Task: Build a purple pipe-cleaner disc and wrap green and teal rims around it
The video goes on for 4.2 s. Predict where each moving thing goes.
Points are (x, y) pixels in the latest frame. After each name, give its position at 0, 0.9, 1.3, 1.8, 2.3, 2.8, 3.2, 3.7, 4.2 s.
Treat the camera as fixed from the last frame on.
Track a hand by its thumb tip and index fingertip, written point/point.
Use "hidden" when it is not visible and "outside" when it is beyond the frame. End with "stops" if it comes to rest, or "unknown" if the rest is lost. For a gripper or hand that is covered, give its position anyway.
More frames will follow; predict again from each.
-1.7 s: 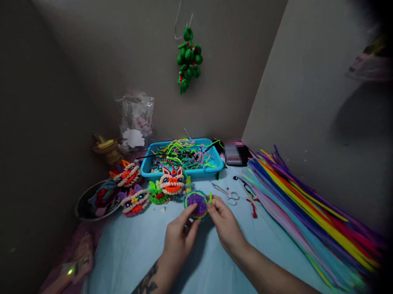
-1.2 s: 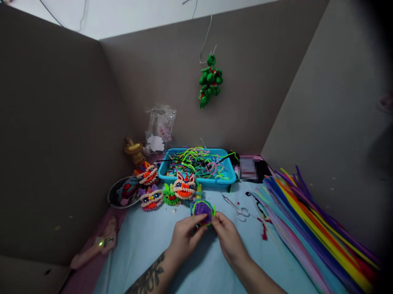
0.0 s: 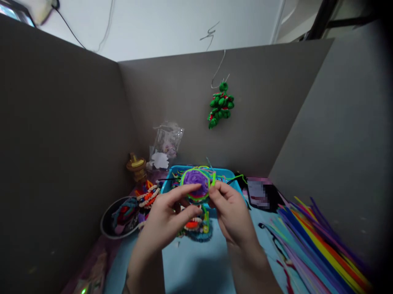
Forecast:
purple pipe-cleaner disc with green and teal rims: (196, 184) (188, 171) (193, 172) (190, 171) (193, 172) (194, 172) (195, 175) (197, 177) (194, 173)
left hand: (199, 208)/(201, 188) (195, 181)/(190, 172) (199, 183)/(194, 174) (196, 182)/(192, 173) (197, 180)/(195, 172) (198, 182)/(198, 174) (198, 182)/(198, 175) (195, 180)/(197, 175) (195, 178)/(196, 172)
right hand: (210, 186)/(214, 199) (209, 179)/(209, 175) (214, 178)/(212, 175) (207, 183)/(205, 181) (211, 181)/(207, 180) (210, 180)/(206, 181) (213, 183)/(205, 186) (207, 182)/(204, 184) (211, 179)/(209, 183)

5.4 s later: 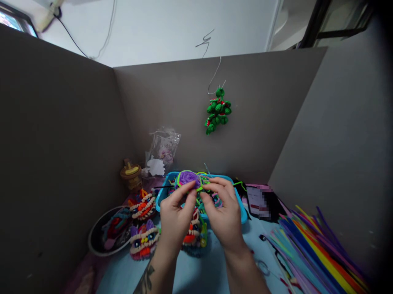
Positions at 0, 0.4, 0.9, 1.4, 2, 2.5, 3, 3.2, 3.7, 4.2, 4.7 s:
purple pipe-cleaner disc with green and teal rims: (189, 180) (191, 181) (187, 181) (193, 180) (192, 180) (192, 179) (190, 181) (190, 183) (198, 186) (198, 187) (194, 184)
left hand: (194, 192)/(195, 183) (197, 193)/(196, 184) (193, 189)/(190, 183) (194, 192)/(196, 186) (197, 194)/(198, 187) (199, 196)/(201, 189) (197, 197)/(201, 190) (195, 196)/(198, 190) (202, 199)/(204, 193) (204, 199)/(205, 192) (202, 198)/(201, 190)
right hand: (205, 192)/(203, 190) (208, 190)/(208, 193) (208, 194)/(207, 200) (205, 190)/(204, 194) (208, 188)/(207, 193) (206, 189)/(203, 192) (205, 190)/(202, 189) (207, 191)/(202, 193) (209, 197)/(209, 205) (207, 197)/(208, 203) (206, 196)/(205, 195)

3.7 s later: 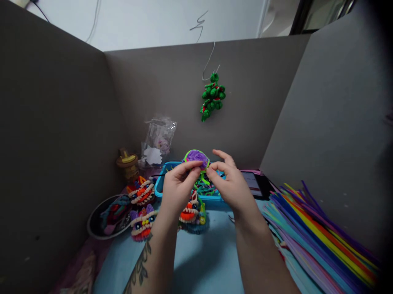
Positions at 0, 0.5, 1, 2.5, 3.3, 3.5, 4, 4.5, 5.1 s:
purple pipe-cleaner disc with green and teal rims: (196, 160) (197, 161) (192, 160) (189, 159) (196, 162) (185, 159) (189, 164) (194, 167) (192, 165)
left hand: (200, 170)/(202, 165) (202, 170)/(203, 164) (201, 170)/(200, 164) (197, 169)/(196, 165) (201, 172)/(202, 168) (190, 166)/(190, 160) (193, 170)/(190, 171) (197, 175)/(193, 176) (194, 169)/(193, 167)
right hand: (207, 169)/(207, 177) (205, 170)/(206, 175) (204, 169)/(203, 169) (203, 167)/(202, 170) (203, 168)/(206, 179) (203, 169)/(202, 167) (206, 171)/(203, 175) (208, 170)/(208, 174) (204, 173)/(200, 173)

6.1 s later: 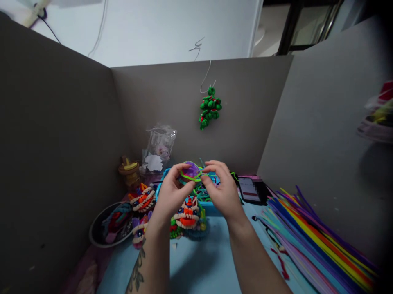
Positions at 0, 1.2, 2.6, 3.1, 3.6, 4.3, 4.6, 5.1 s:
purple pipe-cleaner disc with green and teal rims: (190, 171) (200, 177) (200, 177) (194, 167) (193, 168) (191, 163) stops
left hand: (196, 182)/(191, 168) (197, 183)/(185, 159) (197, 181)/(187, 162) (196, 174)/(181, 161) (195, 175)/(181, 161) (189, 171)/(178, 165) (191, 171)/(178, 165) (194, 176)/(189, 165)
right hand: (205, 175)/(204, 173) (206, 176)/(202, 171) (208, 170)/(203, 167) (200, 176)/(198, 178) (200, 176)/(200, 180) (202, 175)/(199, 178) (205, 174)/(202, 174) (207, 171)/(206, 176)

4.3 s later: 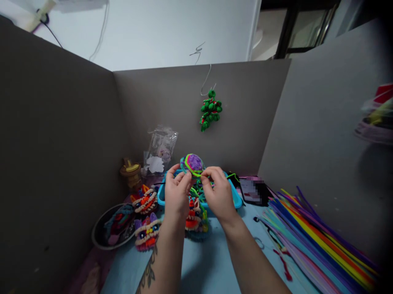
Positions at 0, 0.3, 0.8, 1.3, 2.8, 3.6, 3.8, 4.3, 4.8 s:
purple pipe-cleaner disc with green and teal rims: (193, 164) (195, 164) (195, 166) (196, 167) (193, 169) (195, 168) (197, 167) (203, 167) (203, 167)
left hand: (192, 172)/(180, 166) (193, 173)/(180, 166) (197, 177)/(192, 166) (197, 176)/(192, 170) (196, 175)/(190, 170) (199, 178)/(194, 173) (201, 179)/(197, 175) (200, 178)/(189, 161) (200, 179)/(188, 161)
right hand: (205, 176)/(201, 179) (207, 175)/(204, 175) (209, 172)/(208, 177) (210, 172)/(209, 175) (207, 173)/(206, 174) (205, 173)/(203, 177) (204, 173)/(203, 179) (210, 170)/(207, 176) (209, 170)/(207, 178)

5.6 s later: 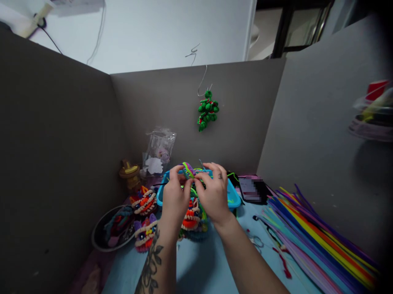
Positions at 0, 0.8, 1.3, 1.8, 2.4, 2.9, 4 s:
purple pipe-cleaner disc with green and teal rims: (189, 171) (190, 171) (191, 172) (198, 171) (196, 171) (195, 170) (196, 177)
right hand: (199, 177)/(194, 178) (200, 179)/(196, 181) (201, 179)/(199, 181) (206, 171)/(206, 166) (203, 175)/(202, 168) (197, 177)/(200, 170) (201, 175)/(199, 169)

